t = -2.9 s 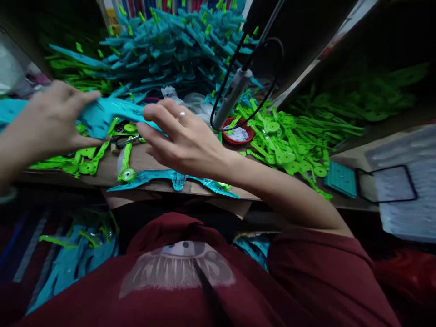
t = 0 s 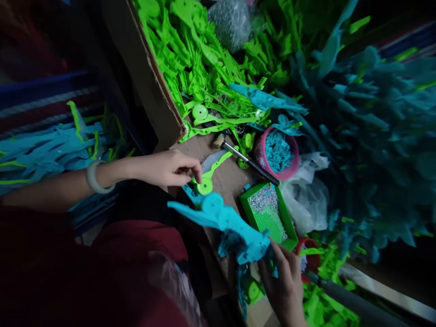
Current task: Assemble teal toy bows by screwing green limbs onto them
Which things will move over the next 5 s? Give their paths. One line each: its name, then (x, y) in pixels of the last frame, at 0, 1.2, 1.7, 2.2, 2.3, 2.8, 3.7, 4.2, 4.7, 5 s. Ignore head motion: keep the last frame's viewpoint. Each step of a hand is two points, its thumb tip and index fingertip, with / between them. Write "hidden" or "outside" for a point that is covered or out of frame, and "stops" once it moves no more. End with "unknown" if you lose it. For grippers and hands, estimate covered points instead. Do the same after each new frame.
teal toy bow shell: (251, 245) (246, 241) (240, 223) (230, 232) (244, 236) (267, 260) (294, 315) (271, 272) (280, 285) (274, 278)
left hand: (188, 178)/(202, 182) (183, 162)/(198, 165) (189, 194)/(195, 186) (208, 246)/(226, 255) (227, 262)/(248, 268) (249, 275)/(278, 269) (254, 270)/(292, 297) (253, 266)/(282, 281) (248, 264)/(273, 274) (246, 260)/(270, 269)
right hand: (261, 255)/(270, 237) (257, 254)/(263, 231) (252, 256)/(256, 231) (275, 290)/(279, 274) (278, 302)/(285, 284) outside/(290, 322) outside outside outside/(273, 325) (264, 321)/(264, 315)

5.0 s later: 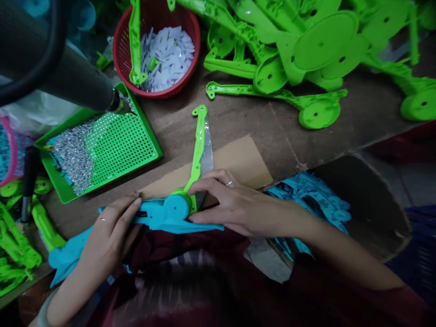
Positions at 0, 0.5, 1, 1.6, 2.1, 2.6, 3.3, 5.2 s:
teal toy bow shell: (129, 218) (110, 222) (127, 214) (139, 205) (141, 205) (146, 204) (144, 203) (137, 212)
gray electric screwdriver: (54, 73) (54, 73) hidden (52, 36) (53, 30) (0, 258) outside hidden
left hand: (139, 220)/(141, 197) (152, 236)/(144, 211) (124, 239)/(117, 226) (136, 239)/(137, 220) (136, 241)/(140, 222) (144, 239)/(144, 226) (141, 239)/(142, 223) (104, 310)/(131, 302)
right hand: (211, 212)/(194, 219) (219, 224)/(216, 215) outside outside outside (62, 261)/outside outside unknown

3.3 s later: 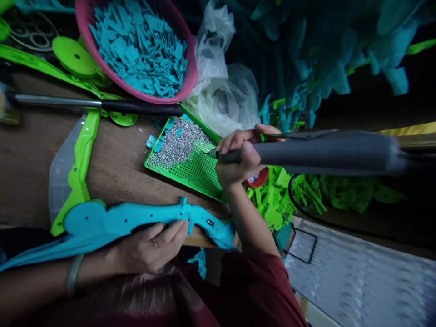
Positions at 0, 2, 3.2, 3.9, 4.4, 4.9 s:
gray electric screwdriver: (310, 153) hidden hidden hidden outside (257, 319)
left hand: (176, 248)/(186, 234) (184, 317)/(190, 312) (176, 306)/(191, 297) (186, 310)/(190, 312) (183, 241)/(191, 220) (177, 247)/(187, 225)

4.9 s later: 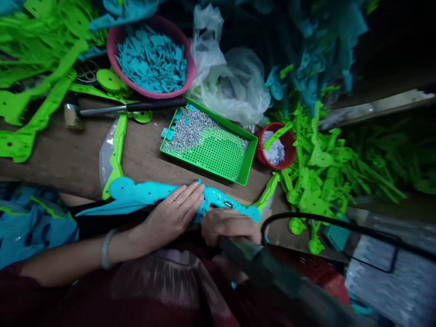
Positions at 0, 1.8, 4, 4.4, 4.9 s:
teal toy bow shell: (200, 196) (202, 192) (192, 207) (197, 210) (197, 210)
gray electric screwdriver: (272, 274) (281, 69) (312, 112) (309, 103) (328, 224)
left hand: (196, 221)/(203, 202) (235, 210)/(229, 209) (234, 230)/(238, 214) (246, 233)/(251, 223) unknown
right hand: (238, 263)/(226, 240) (245, 98)/(237, 93) (260, 111)/(268, 102) (255, 111)/(260, 106) (258, 220)/(272, 194)

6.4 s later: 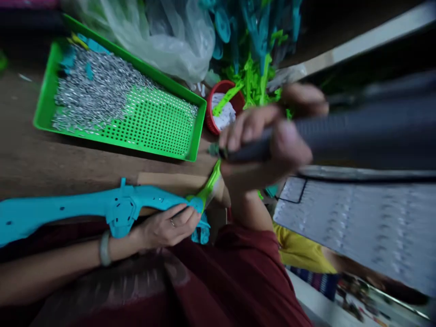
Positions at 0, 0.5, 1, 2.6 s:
gray electric screwdriver: (334, 136) (309, 273) hidden (250, 289)
left hand: (189, 229)/(199, 220) (188, 230)/(194, 224) (191, 223)/(197, 218) (194, 235)/(198, 231)
right hand: (264, 130)/(278, 119) (231, 236)/(248, 218) unknown

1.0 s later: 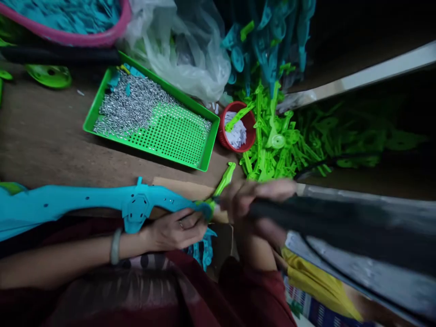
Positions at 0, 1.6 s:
left hand: (199, 229)/(205, 225) (200, 243)/(204, 239)

